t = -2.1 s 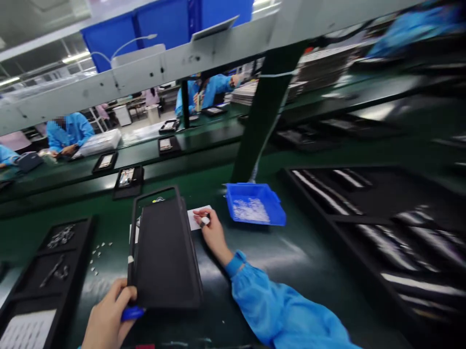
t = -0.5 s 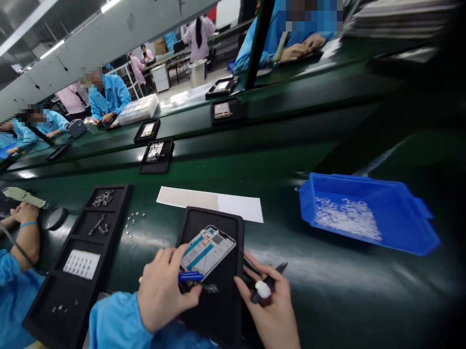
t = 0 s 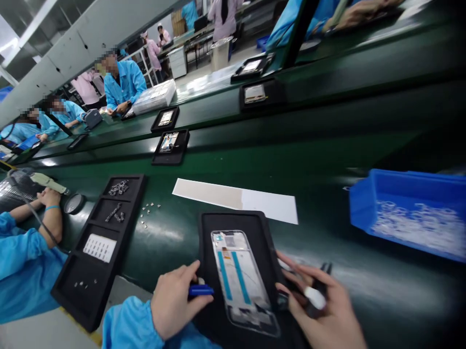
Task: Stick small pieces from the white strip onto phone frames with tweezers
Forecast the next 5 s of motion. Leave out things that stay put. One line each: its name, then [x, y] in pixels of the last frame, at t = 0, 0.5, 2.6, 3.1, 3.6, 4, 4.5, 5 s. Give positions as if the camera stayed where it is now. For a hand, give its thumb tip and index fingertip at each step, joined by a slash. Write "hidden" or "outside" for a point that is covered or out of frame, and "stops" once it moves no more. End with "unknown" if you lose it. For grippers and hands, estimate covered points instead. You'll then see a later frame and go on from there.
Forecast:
black tray: [244, 281] [234, 276] [247, 279] stops
phone frame with blue strips: [242, 281] [242, 283] [254, 277] stops
blue pen tool with cream tip: [200, 290] [159, 205] hidden [204, 220] [200, 222] [205, 227] [203, 217] [204, 228]
black tweezers with white patch: [316, 294] [256, 253] [269, 228] [269, 233] [271, 235] stops
left hand: [200, 292]/[199, 262] [158, 207]/[158, 205] unknown
right hand: [276, 282]/[291, 270] [248, 247]/[237, 236] [238, 225]/[250, 214] [240, 226]/[248, 219] [241, 227]/[252, 218] [247, 225]/[253, 220] [249, 228]/[257, 222] [251, 227]/[257, 220]

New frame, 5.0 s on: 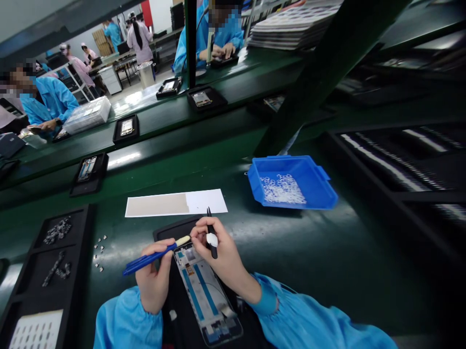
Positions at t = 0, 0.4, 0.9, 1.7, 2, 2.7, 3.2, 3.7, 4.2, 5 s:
blue pen tool with cream tip: [156, 255] [156, 240] [157, 242] [177, 246] [178, 245] [192, 246] [177, 243] [198, 269] [182, 222] [199, 226]
black tweezers with white patch: [212, 236] [223, 227] [280, 196] [208, 240] [209, 241] [209, 241] [208, 241] [238, 231] [225, 204] [211, 199]
left hand: [167, 249]/[164, 250] [161, 238]/[155, 236] [167, 242]/[158, 235] [184, 248]/[187, 244] [185, 247]/[188, 242] [196, 247]/[197, 244] [184, 243]/[183, 241] [181, 261]/[192, 251] [173, 230]/[182, 217] [189, 228]/[193, 215]
right hand: [195, 236]/[198, 227] [208, 224]/[212, 218] [260, 192]/[261, 183] [218, 246]/[197, 241] [218, 246]/[197, 240] [216, 246]/[197, 240] [216, 246]/[197, 241] [220, 224]/[209, 217] [210, 201]/[210, 203] [198, 200]/[205, 203]

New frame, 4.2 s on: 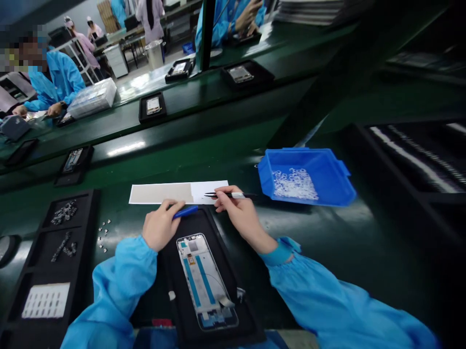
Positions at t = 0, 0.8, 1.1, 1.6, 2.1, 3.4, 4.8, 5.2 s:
blue pen tool with cream tip: [185, 211] [202, 215] [202, 216] [199, 213] [188, 225] [193, 228] [199, 230] [198, 230]
black tweezers with white patch: [232, 195] [216, 190] [216, 190] [229, 190] [223, 228] [223, 227] [226, 229] [221, 234]
left hand: [176, 219]/[186, 206] [192, 218]/[196, 205] [193, 218]/[196, 205] [191, 216]/[195, 204] [190, 230]/[189, 237] [191, 234]/[189, 239] [193, 236]/[191, 235] [193, 235]/[191, 235]
right hand: [216, 191]/[216, 194] [203, 190]/[210, 193] [201, 189]/[210, 193] [212, 186]/[220, 193] [203, 226]/[210, 234] [205, 226]/[210, 234] [208, 227]/[213, 236] [203, 230]/[210, 238]

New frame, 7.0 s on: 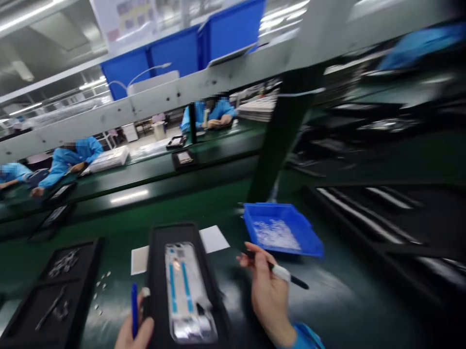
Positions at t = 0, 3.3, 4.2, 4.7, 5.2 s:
blue pen tool with cream tip: hidden [170, 311] outside [63, 333] [84, 308]
black tweezers with white patch: [279, 271] outside [206, 285] [209, 278] [207, 272]
phone frame with blue strips and yellow tab: hidden [199, 317] outside stops
right hand: [251, 252]/[240, 248] outside [198, 285]/[197, 286] [199, 275]/[196, 271] [201, 270]/[195, 266]

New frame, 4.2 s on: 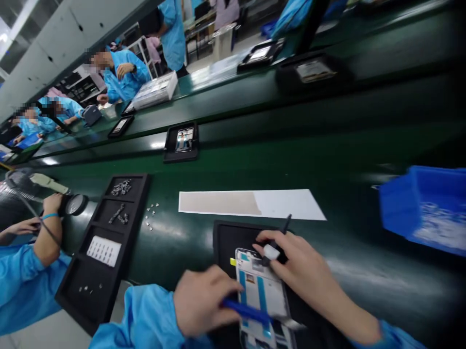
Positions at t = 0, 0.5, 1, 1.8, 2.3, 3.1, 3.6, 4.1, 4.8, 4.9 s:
blue pen tool with cream tip: [246, 311] [127, 236] [141, 227] [226, 233] [223, 221] [222, 229] [231, 222] [237, 236] [248, 241] [252, 243]
black tweezers with white patch: [275, 246] [282, 242] [280, 235] [320, 244] [314, 244] [309, 247] [327, 249] outside [296, 256] [294, 257]
black tray: [266, 286] [260, 281] [268, 287] [269, 301] stops
left hand: [244, 315]/[242, 291] [130, 224]/[142, 234] [154, 221]/[154, 225] [252, 231]/[250, 231] [249, 224]/[238, 221] [246, 228]/[236, 227] [256, 221]/[237, 223] [259, 243]/[254, 240] [268, 248]/[262, 243] [273, 252]/[266, 245]
right hand: [262, 243]/[259, 242] [267, 234]/[261, 229] [271, 231]/[260, 224] [282, 236]/[296, 231] [281, 234]/[293, 230] [281, 235]/[287, 232] [300, 240]/[310, 236] [448, 226]/[431, 210] [293, 254]/[287, 254] [291, 254]/[286, 253]

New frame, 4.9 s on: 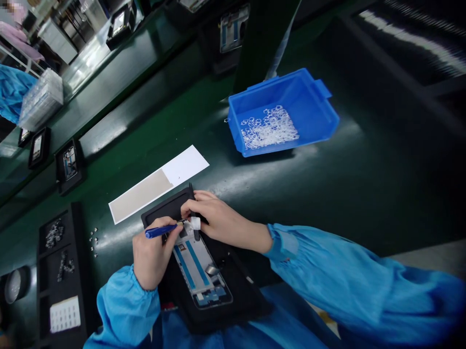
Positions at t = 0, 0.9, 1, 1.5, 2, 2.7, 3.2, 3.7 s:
blue pen tool with cream tip: [164, 230] [158, 244] [189, 247] [185, 218] [184, 201] [183, 201] [174, 209] [180, 210]
black tweezers with white patch: [194, 218] [196, 219] [214, 205] [194, 166] [187, 170] [185, 169] [203, 210] [203, 210]
left hand: [179, 226]/[175, 222] [154, 233]/[163, 231] [171, 238]/[178, 227] [170, 222]/[178, 208] [173, 203]/[173, 190] [173, 203]/[174, 189] [175, 216]/[175, 225] [178, 218]/[178, 223]
right hand: [194, 216]/[187, 221] [194, 213]/[186, 219] [197, 200]/[184, 195] [175, 170]/[183, 170] [172, 175]/[183, 175] [167, 174]/[181, 174] [180, 215]/[196, 219] [183, 212]/[195, 219]

